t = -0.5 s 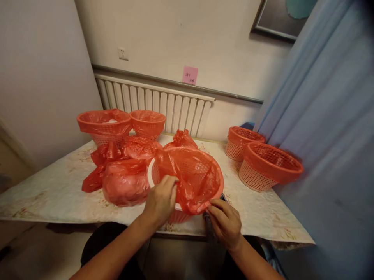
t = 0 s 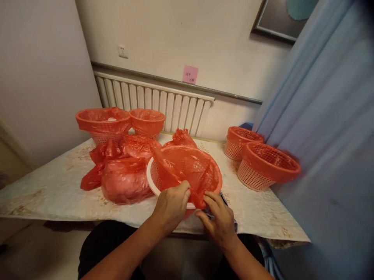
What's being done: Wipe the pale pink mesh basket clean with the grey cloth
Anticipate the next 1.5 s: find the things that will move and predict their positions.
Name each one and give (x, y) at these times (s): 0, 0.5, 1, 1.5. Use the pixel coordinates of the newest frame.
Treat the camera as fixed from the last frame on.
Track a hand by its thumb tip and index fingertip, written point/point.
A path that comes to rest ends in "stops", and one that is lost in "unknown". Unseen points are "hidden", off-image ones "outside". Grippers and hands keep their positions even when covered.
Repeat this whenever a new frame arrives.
empty red plastic bag: (187, 176) (186, 173) (173, 166) (171, 168)
left hand: (187, 190)/(188, 196) (185, 189)/(187, 189) (186, 191)/(191, 190) (144, 177)/(147, 169)
right hand: (200, 210)/(202, 197) (220, 184)/(216, 189) (197, 140)/(193, 142) (156, 188)/(148, 169)

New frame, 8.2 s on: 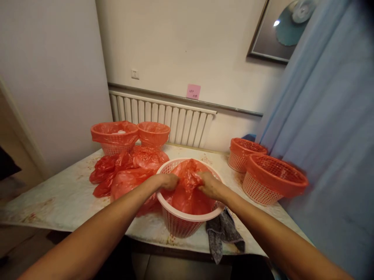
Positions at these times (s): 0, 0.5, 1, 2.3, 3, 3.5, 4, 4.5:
pale pink mesh basket: (188, 202) (188, 202) (188, 202) (188, 202) (188, 202) (191, 198) (191, 199) (184, 140)
filled red plastic bag: (189, 191) (190, 192) (199, 193) (193, 204) (188, 180) (188, 189) (190, 188) (193, 186)
right hand: (198, 186)/(191, 187) (207, 195)/(199, 191) (226, 181)/(228, 174) (221, 180)/(208, 170) (217, 160)/(212, 154) (212, 168)/(212, 168) (221, 181)/(220, 183) (220, 193)/(220, 196)

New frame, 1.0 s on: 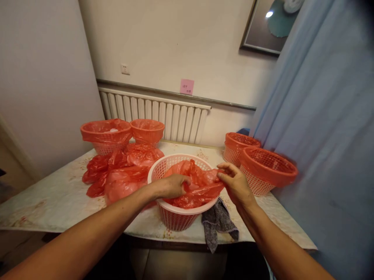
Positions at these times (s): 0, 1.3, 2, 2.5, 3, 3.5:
pale pink mesh basket: (182, 198) (182, 198) (182, 198) (185, 193) (185, 194) (177, 137)
filled red plastic bag: (190, 187) (184, 198) (181, 175) (181, 184) (183, 183) (184, 181)
left hand: (184, 192)/(190, 186) (175, 189)/(175, 187) (158, 147)/(161, 147) (165, 159)/(164, 159) (155, 158)/(157, 158) (159, 176)/(162, 179)
right hand: (216, 174)/(219, 167) (213, 174)/(201, 164) (209, 155)/(205, 149) (206, 163)/(206, 163) (214, 175)/(214, 177) (213, 186)/(212, 189)

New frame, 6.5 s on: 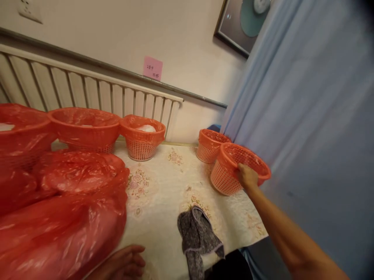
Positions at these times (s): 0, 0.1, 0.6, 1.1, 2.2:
pale pink mesh basket: (235, 170) (230, 165) (171, 213) (158, 236) (154, 249)
empty red plastic bag: (244, 159) (237, 155) (173, 198) (160, 223) (160, 217)
left hand: (136, 251)/(144, 252) (141, 252)/(146, 252) (134, 233)/(136, 230) outside (147, 248)/(145, 221)
right hand: (237, 169)/(237, 171) (232, 169)/(233, 171) (190, 225)/(191, 232) outside/(162, 259) (195, 183)/(191, 188)

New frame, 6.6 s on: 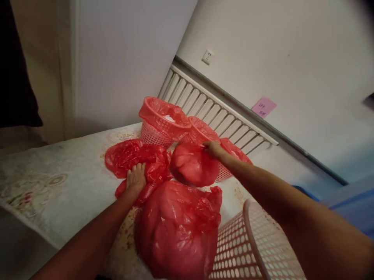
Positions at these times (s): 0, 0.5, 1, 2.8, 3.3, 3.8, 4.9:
empty red plastic bag: (143, 165) (149, 165) (157, 164) stops
filled red plastic bag: (195, 163) (322, 154) outside outside outside outside outside
right hand: (208, 148)/(208, 149) outside outside unknown

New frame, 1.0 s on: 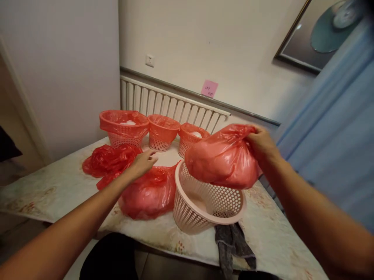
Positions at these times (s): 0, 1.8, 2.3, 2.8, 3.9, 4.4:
filled red plastic bag: (222, 159) (221, 201) (225, 212) (217, 206) (221, 208) (216, 208)
left hand: (155, 157)/(157, 154) (219, 171)/(215, 175) (208, 202)/(205, 201) (193, 180)/(193, 181) outside (212, 190)/(207, 184)

